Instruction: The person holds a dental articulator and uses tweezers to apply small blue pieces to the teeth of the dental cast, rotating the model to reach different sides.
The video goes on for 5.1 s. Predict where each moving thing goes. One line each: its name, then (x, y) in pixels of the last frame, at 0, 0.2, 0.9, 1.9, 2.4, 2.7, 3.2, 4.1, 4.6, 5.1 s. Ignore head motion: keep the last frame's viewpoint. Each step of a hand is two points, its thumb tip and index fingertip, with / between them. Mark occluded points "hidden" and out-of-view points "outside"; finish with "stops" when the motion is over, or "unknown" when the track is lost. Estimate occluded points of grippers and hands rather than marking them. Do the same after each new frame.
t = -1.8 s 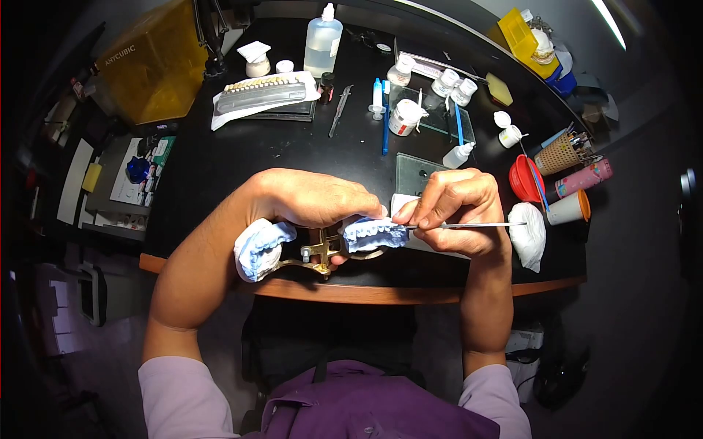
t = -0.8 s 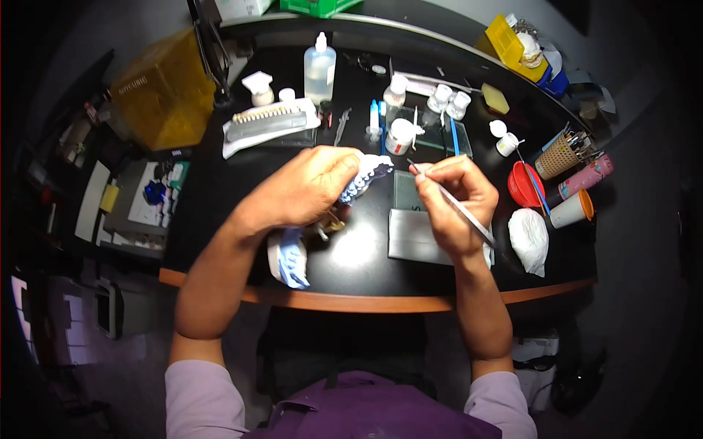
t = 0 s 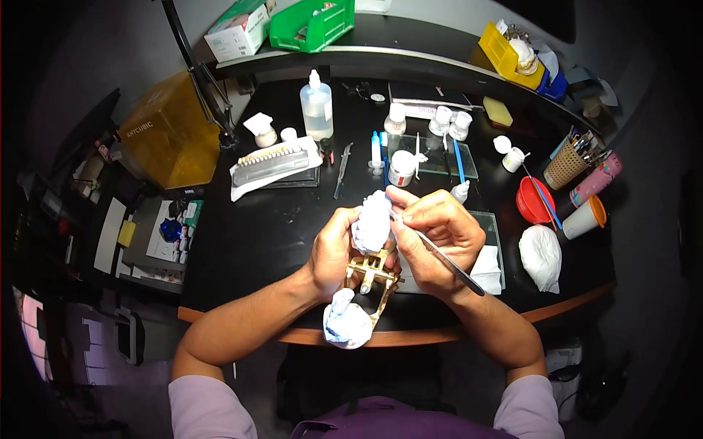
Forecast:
brass dental articulator with blue and white casts: (369, 271) (372, 277) (370, 281) (369, 275) (369, 274) (370, 277) (369, 275) (363, 284) stops
slim flat-handled metal dental tool: (437, 254) (439, 258) (441, 266) (434, 269) (431, 270) (438, 264) (437, 265) (448, 257) (452, 249) (445, 237)
left hand: (356, 207)/(394, 242) (358, 211)/(398, 246) (361, 217)/(406, 244) (360, 216)/(389, 225) (357, 211)/(386, 225) (360, 213)/(390, 232) (360, 210)/(388, 231) (367, 222)/(398, 256) (371, 221)/(398, 255) (371, 203)/(402, 250)
right hand: (400, 225)/(411, 225) (403, 231)/(410, 230) (403, 242)/(410, 241) (399, 254)/(406, 253) (397, 257)/(404, 256) (404, 247)/(409, 245) (403, 247)/(409, 247) (407, 241)/(417, 241) (415, 234)/(423, 230) (409, 221)/(421, 207)

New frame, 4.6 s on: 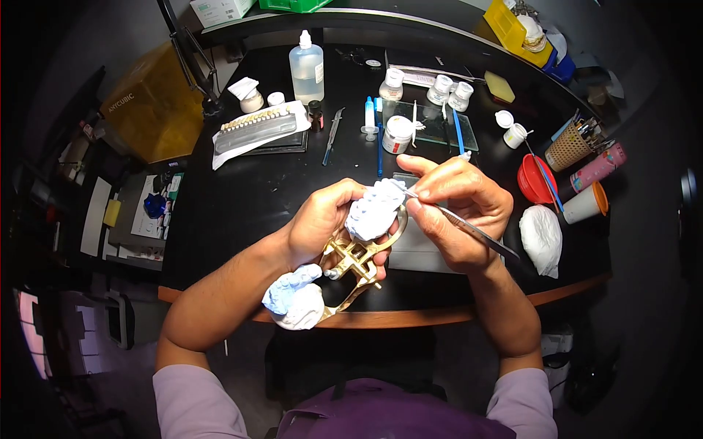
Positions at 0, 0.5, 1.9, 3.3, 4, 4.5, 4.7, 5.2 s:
brass dental articulator with blue and white casts: (349, 257) (353, 260) (345, 176) (330, 173) stops
slim flat-handled metal dental tool: (457, 222) (449, 208) (453, 212) (434, 218) stops
left hand: (363, 188)/(394, 227) (363, 167)/(398, 222) (300, 133)/(337, 131) (312, 122)/(327, 135) stops
right hand: (414, 202)/(425, 198) (407, 188)/(423, 172) (402, 187)/(420, 177) (399, 203)/(400, 197) (401, 205)/(405, 201) (398, 206)/(405, 204) stops

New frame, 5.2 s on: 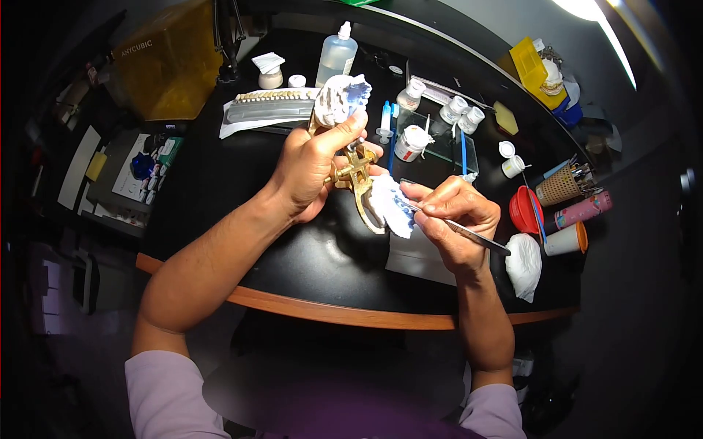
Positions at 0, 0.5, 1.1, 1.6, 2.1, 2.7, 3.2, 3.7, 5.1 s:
slim flat-handled metal dental tool: (455, 226) (454, 226) (452, 228) (451, 222) (465, 231) (458, 244) (452, 244) stops
left hand: (359, 114)/(362, 134) (357, 116)/(362, 129) (360, 116)/(364, 132) (359, 119)/(364, 134) (358, 115)/(365, 132) (347, 105)/(356, 118) (347, 102)/(355, 113) (347, 104)/(354, 112) (357, 113)/(363, 115)
right hand: (420, 215)/(428, 214) (419, 213)/(427, 214) (417, 216)/(425, 211) (415, 216)/(421, 210) (435, 218)/(441, 218) (426, 217)/(431, 215) (421, 212)/(428, 213) stops

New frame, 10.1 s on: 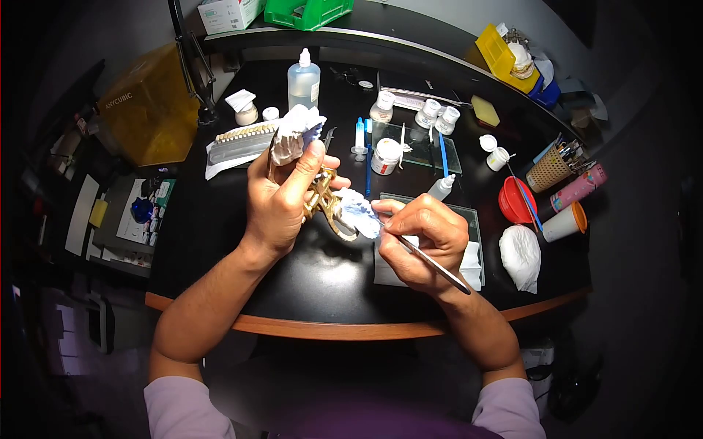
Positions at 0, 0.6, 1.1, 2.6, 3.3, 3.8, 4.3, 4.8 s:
left hand: (316, 146)/(326, 151) (316, 146)/(327, 148) (317, 145)/(327, 150) (303, 140)/(319, 148) (298, 137)/(310, 144) (300, 140)/(315, 145) (298, 136)/(312, 145) (306, 140)/(317, 144)

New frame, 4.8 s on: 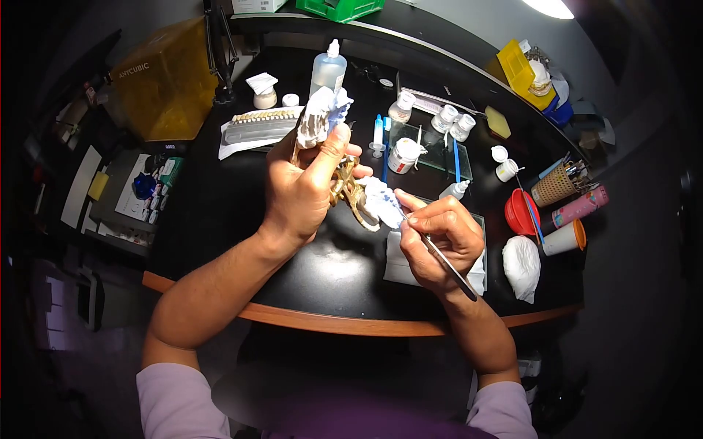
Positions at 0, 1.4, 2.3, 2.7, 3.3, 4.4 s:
brass dental articulator with blue and white casts: (343, 178) (340, 179) (345, 167) (331, 174) (335, 178) (347, 195)
left hand: (342, 128)/(350, 134) (332, 129)/(342, 135) (353, 167)/(349, 148) (349, 128)/(349, 135) (342, 128)/(347, 139) (357, 144)/(361, 158)
right hand: (406, 224)/(414, 225) (408, 226)/(416, 229) (395, 239)/(395, 240) (396, 235)/(399, 235) (400, 240)/(403, 238) (398, 240)/(403, 237)

